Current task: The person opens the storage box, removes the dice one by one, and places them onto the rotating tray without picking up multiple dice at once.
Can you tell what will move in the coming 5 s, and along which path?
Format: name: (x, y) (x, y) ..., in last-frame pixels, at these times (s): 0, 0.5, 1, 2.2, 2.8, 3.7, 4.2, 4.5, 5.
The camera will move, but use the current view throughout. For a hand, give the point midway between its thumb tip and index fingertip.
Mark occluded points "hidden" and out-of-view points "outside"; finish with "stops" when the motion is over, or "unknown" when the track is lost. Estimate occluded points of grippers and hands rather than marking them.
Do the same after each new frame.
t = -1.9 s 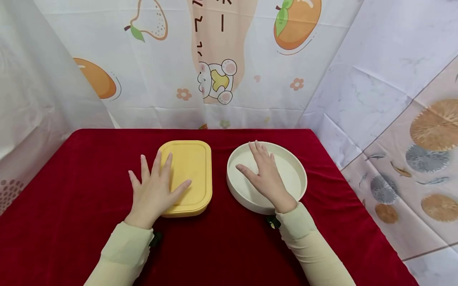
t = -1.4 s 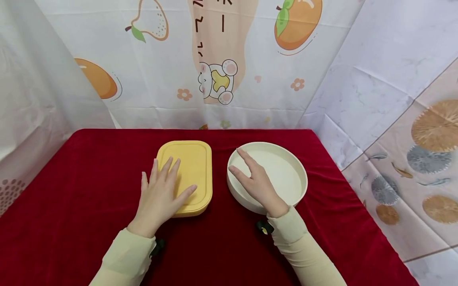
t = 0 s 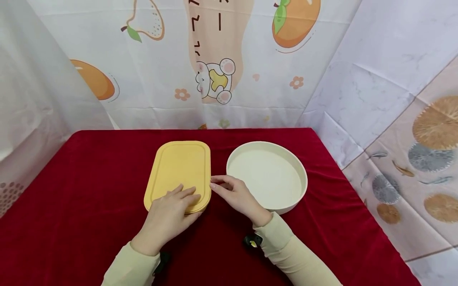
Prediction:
yellow box lid: (180, 175) (180, 175) (180, 174) (179, 172) (175, 167) (141, 155) (125, 160) (123, 165) (124, 168)
left hand: (197, 208) (198, 209) (199, 208) (197, 203) (189, 194) (120, 171) (87, 179) (83, 183) (81, 182)

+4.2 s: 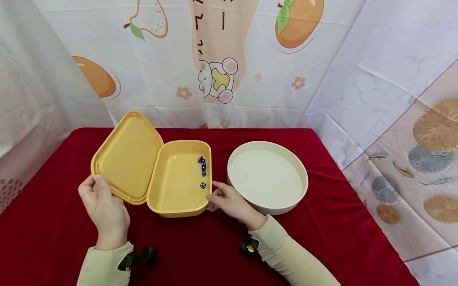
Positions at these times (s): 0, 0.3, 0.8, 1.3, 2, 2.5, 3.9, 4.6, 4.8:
yellow box lid: (128, 158) (125, 163) (126, 166) (124, 171) (125, 180) (128, 182) stops
left hand: (90, 176) (85, 181) (83, 180) (80, 180) (79, 197) (84, 206) (125, 173) (175, 166) (185, 169)
right hand: (205, 190) (205, 190) (206, 190) (206, 190) (206, 190) (206, 190) (217, 178) (260, 157) (273, 155)

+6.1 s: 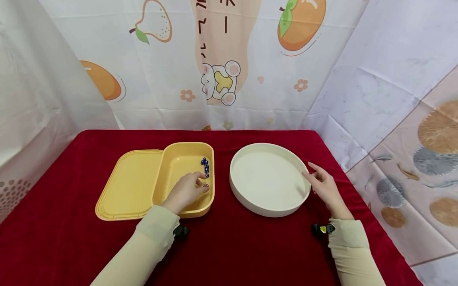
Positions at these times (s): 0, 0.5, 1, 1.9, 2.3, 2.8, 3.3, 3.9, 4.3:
blue die: (206, 186) (206, 186) (206, 186) (207, 187) (206, 187) (206, 182) (206, 172) (225, 168) (242, 175)
left hand: (205, 184) (205, 186) (205, 188) (206, 190) (206, 190) (205, 184) (206, 173) (226, 171) (243, 178)
right hand: (307, 167) (303, 173) stops

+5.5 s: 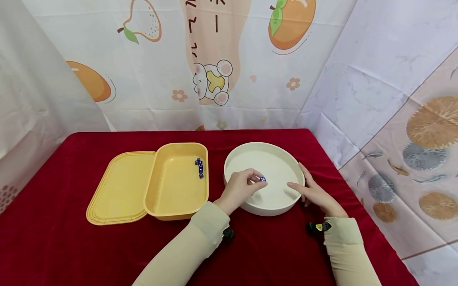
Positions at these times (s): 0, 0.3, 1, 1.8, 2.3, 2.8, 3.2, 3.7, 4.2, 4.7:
blue die: (263, 180) (265, 179) (262, 185) (261, 188) (264, 191) stops
left hand: (264, 183) (266, 183) (263, 188) (260, 191) (262, 187) (268, 175) (256, 151) (221, 134) (203, 140) (195, 151)

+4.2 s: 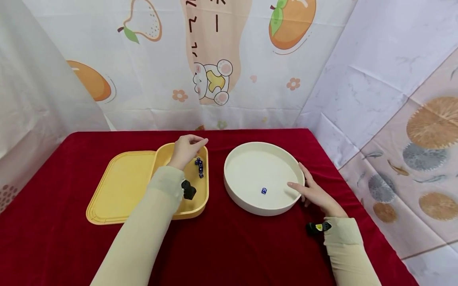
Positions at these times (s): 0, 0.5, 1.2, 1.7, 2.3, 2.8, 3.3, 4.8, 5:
blue die: (196, 162) (196, 162) (196, 162) hidden hidden (197, 160) (197, 158) (238, 142) (243, 146)
left hand: (203, 140) (195, 151) (195, 160) (196, 163) (195, 162) (192, 159) (194, 156) (239, 143) (246, 148)

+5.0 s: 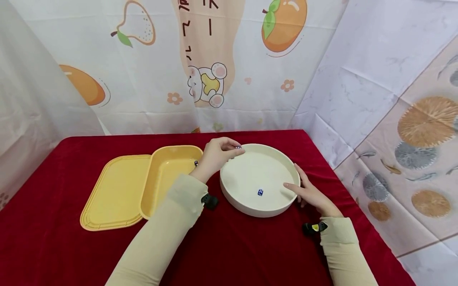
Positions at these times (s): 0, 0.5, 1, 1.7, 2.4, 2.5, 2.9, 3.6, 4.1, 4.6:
blue die: (238, 148) (253, 163) (257, 176) (257, 183) (255, 186) (255, 186) (255, 187) stops
left hand: (241, 150) (255, 166) (260, 180) (260, 189) (258, 191) (258, 191) (258, 191) (262, 177) (259, 158) (236, 141)

